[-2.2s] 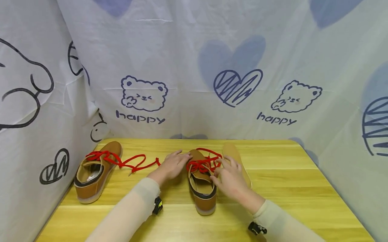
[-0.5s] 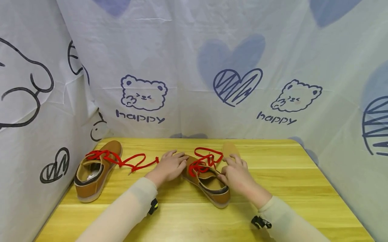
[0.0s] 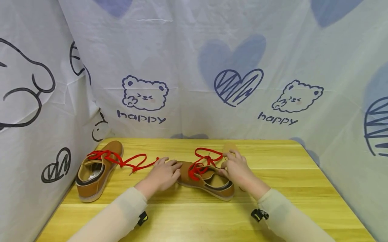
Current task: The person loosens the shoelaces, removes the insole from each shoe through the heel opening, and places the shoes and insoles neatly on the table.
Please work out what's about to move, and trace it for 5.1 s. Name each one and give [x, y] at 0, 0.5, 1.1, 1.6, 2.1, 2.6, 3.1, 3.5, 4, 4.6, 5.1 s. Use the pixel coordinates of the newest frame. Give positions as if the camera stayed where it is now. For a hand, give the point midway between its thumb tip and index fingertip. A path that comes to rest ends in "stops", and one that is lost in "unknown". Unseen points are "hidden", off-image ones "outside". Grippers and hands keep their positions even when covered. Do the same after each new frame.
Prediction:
tan insole: [217, 182] [218, 179] [218, 178] [216, 178] [215, 177] [215, 177] [211, 177] [211, 178] [213, 176] [215, 175] [220, 168]
left hand: [181, 164] [179, 168] [181, 169] [179, 172] stops
right hand: [217, 169] [216, 165] [221, 168] [220, 167] [219, 164] [212, 169] [215, 171] [215, 172] [214, 168] [215, 164] [220, 157]

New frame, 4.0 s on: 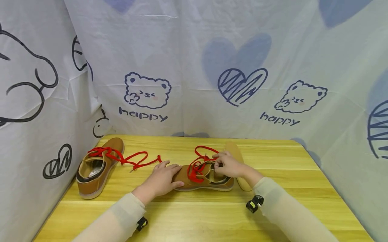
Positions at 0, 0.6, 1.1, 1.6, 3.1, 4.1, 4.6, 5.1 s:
tan insole: [215, 175] [217, 174] [222, 167] [227, 170] [238, 169] [239, 174] [252, 173] [260, 167]
right hand: [215, 167] [217, 164] [222, 156] [228, 157] [241, 159] [233, 163] [244, 160] [251, 155]

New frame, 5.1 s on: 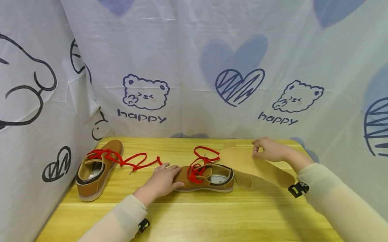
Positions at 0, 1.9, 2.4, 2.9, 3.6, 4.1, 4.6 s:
right hand: [249, 154] [264, 154] [267, 159] [268, 161] [262, 156] [250, 156] [241, 160]

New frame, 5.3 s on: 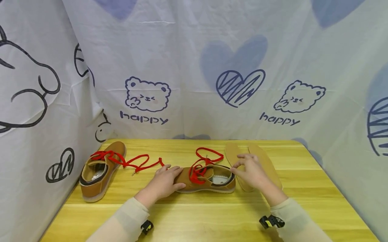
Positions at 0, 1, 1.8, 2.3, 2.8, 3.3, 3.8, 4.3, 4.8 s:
brown shoe with red laces: [205, 180] [204, 177] [205, 176] [204, 176] [204, 176] [203, 176] [202, 177] [201, 176] [198, 177]
left hand: [184, 173] [184, 164] [184, 162] [187, 165] [189, 158] [190, 153] [189, 160] stops
right hand: [229, 167] [227, 175] [224, 165] [219, 167] [216, 172] [211, 176] [211, 168] [208, 171] [204, 172]

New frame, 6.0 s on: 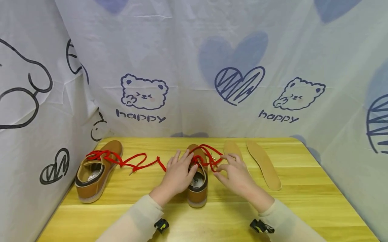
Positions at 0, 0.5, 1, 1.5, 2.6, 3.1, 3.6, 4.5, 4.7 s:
brown shoe with red laces: [197, 175] [196, 176] [196, 175] [194, 174] [175, 173] [164, 172] [154, 172] [140, 171] [137, 171]
left hand: [195, 157] [202, 159] [208, 163] [203, 165] [183, 163] [173, 161] [165, 161] [151, 161] [149, 161]
right hand: [213, 171] [217, 174] [221, 176] [224, 175] [238, 174] [245, 173] [256, 171] [276, 166] [277, 165]

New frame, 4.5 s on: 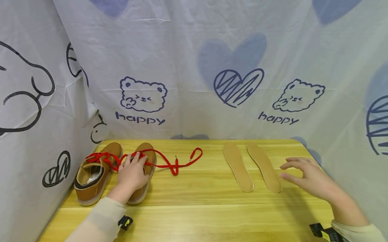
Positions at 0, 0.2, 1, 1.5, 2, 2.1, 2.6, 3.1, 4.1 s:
brown shoe with red laces: [139, 173] [136, 173] [133, 173] [130, 173] stops
left hand: [150, 163] [148, 163] [144, 162] [142, 162] [145, 160] [147, 159] [160, 160] [169, 159] [188, 153]
right hand: [275, 169] [276, 167] [281, 164] [285, 162] [281, 161] [280, 161] [266, 159] [247, 157] [229, 149]

